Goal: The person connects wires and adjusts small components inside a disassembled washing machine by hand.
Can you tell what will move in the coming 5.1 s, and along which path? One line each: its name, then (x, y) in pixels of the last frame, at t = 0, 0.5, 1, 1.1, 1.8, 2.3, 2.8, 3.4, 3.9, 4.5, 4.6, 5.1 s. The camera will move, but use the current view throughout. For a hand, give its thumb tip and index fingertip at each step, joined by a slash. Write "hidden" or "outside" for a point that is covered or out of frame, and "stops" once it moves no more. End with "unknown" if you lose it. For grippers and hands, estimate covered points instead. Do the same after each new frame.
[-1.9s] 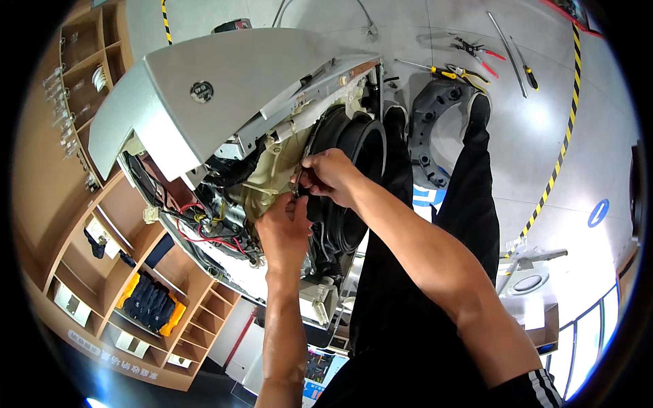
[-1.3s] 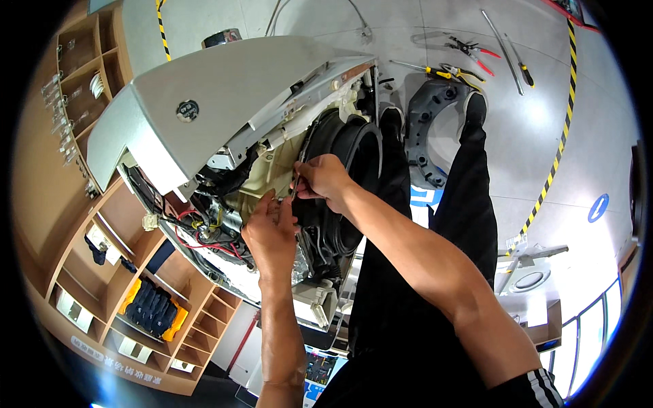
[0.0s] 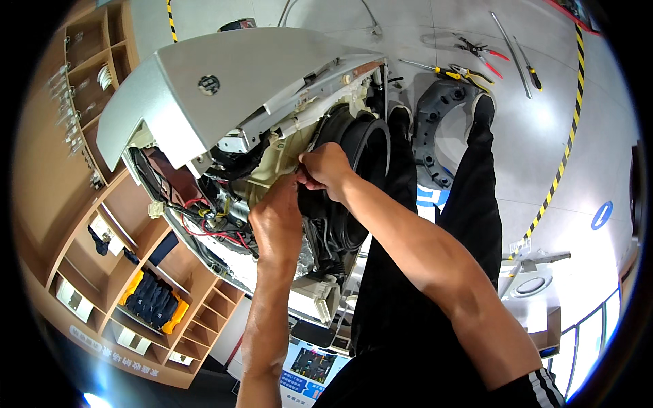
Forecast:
metal gasket clamp ring: (302, 163) (302, 175) (306, 177) (305, 179) (303, 180) (306, 179) (302, 178) (308, 171) (311, 175) (305, 174) stops
left hand: (297, 189)/(296, 175) (308, 201)/(296, 189) (313, 196)/(305, 208) (313, 198)/(306, 205) (310, 213)/(298, 199) (307, 213)/(308, 199) (293, 181)/(300, 171) (297, 179)/(303, 172) (282, 188)/(319, 174) (305, 185)/(312, 175) (301, 186)/(312, 174) (298, 189)/(307, 186)
right hand: (303, 157)/(301, 169) (304, 160)/(300, 169) (308, 160)/(300, 168) (309, 160)/(301, 168) (303, 159)/(301, 170) (304, 159)/(301, 168) (305, 161)/(301, 171) (312, 156)/(319, 166) (314, 156)/(324, 165) (311, 157)/(321, 165) stops

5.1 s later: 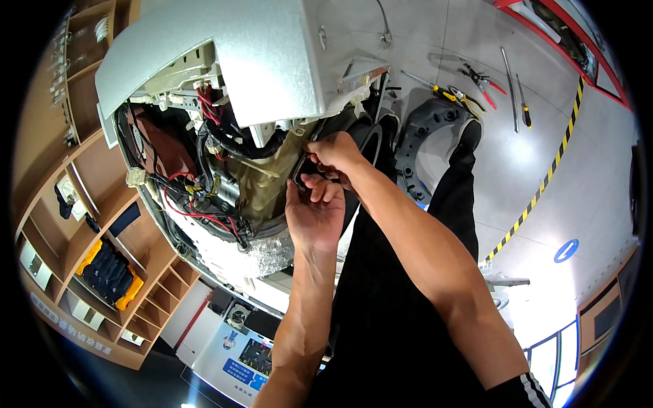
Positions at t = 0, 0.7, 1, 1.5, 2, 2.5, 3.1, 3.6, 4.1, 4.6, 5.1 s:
metal gasket clamp ring: (300, 166) (300, 161) (296, 161) (299, 160) (294, 161) (292, 165) (290, 162) (287, 163) (288, 161) (287, 162) (292, 167)
left hand: (292, 179)/(304, 178) (289, 169)/(297, 168) (285, 168)/(301, 167) (293, 171)/(302, 177) (278, 171)/(286, 173) (280, 174)/(286, 175) (285, 183)/(283, 169) (276, 174)/(287, 178) (273, 173)/(282, 175) (274, 173)/(282, 171) (281, 178)/(284, 170)
right hand: (308, 148)/(313, 160) (306, 146)/(306, 158) (305, 145)/(312, 154) (301, 143)/(304, 153) (301, 145)/(304, 154) (299, 146)/(301, 157) (298, 147)/(298, 155) (294, 143)/(292, 153) (296, 143)/(292, 154) (292, 147)/(290, 155) (295, 150)/(307, 162)

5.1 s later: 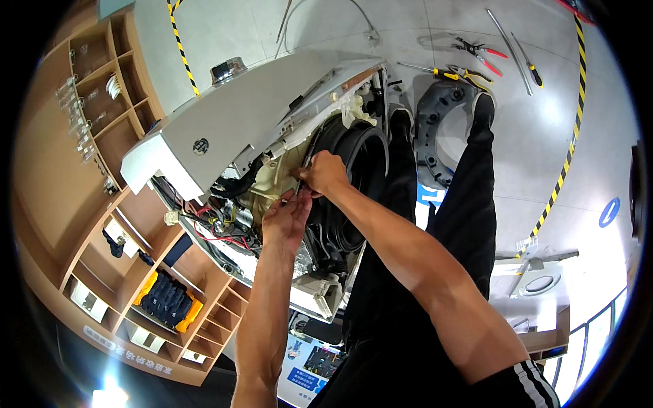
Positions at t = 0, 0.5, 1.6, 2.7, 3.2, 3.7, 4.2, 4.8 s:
left hand: (291, 196)/(294, 188) (277, 190)/(289, 189) (282, 192)/(297, 188) (288, 199)/(306, 201) (288, 195)/(296, 189) (295, 196)/(295, 187) (286, 194)/(294, 190) (291, 193)/(300, 185)
right hand: (300, 169)/(313, 176) (303, 167)/(305, 180) (298, 166)/(299, 177) (305, 162)/(303, 170) (304, 163)/(304, 170) (305, 168)/(311, 179) (306, 168)/(309, 184) (306, 168)/(311, 177)

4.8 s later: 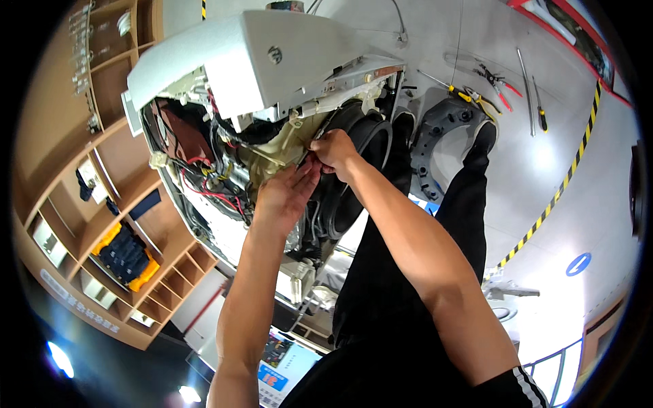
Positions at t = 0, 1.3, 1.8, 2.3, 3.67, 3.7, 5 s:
left hand: (293, 165)/(303, 160) (305, 160)/(313, 155) (303, 161)/(312, 157) (307, 171)/(299, 175) (303, 171)/(298, 166) stops
right hand: (310, 144)/(312, 155) (317, 136)/(318, 148) (310, 135)/(314, 146) (312, 138)/(316, 153) (354, 125)/(344, 110) stops

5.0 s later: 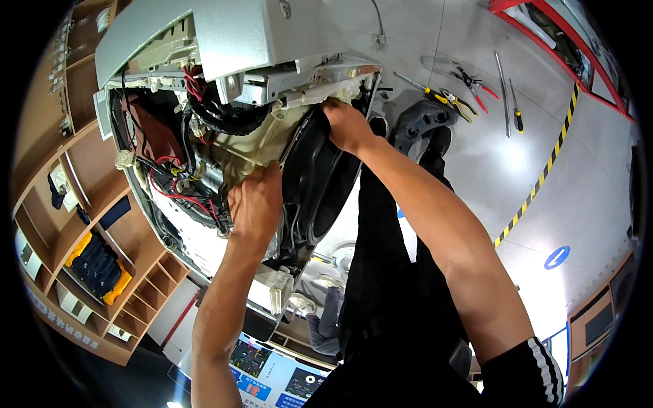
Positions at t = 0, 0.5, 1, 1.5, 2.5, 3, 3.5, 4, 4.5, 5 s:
left hand: (276, 174)/(273, 170) (281, 168)/(271, 173) (270, 182)/(271, 167) (275, 171)/(268, 156) (282, 172)/(280, 162) (285, 177)/(281, 167) (282, 178)/(270, 178) (283, 175)/(272, 176) (279, 170)/(278, 164) (277, 170)/(271, 161)
right hand: (331, 124)/(323, 113) (342, 122)/(335, 109) (286, 152)/(297, 168) (284, 145)/(285, 160) (287, 143)/(285, 158) (286, 144)/(283, 159) (288, 140)/(283, 154) (288, 144)/(284, 156) stops

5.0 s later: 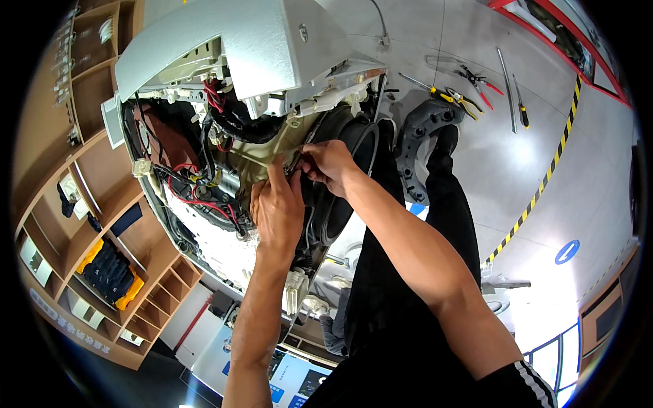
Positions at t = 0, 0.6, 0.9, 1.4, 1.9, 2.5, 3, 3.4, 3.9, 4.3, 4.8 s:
metal gasket clamp ring: (296, 160) (297, 160) (298, 161) (299, 154) (301, 158) (300, 154) (299, 161) (300, 156) (304, 161) (313, 166) (303, 160)
left hand: (292, 173)/(286, 164) (298, 175)/(292, 169) (304, 175)/(297, 168) (298, 178)/(298, 171) (298, 179)/(290, 186) (292, 164)/(287, 184) (297, 173)/(291, 180) (296, 167)/(295, 177) (311, 176)/(298, 183) (316, 182)/(308, 169) (300, 173)/(289, 165)

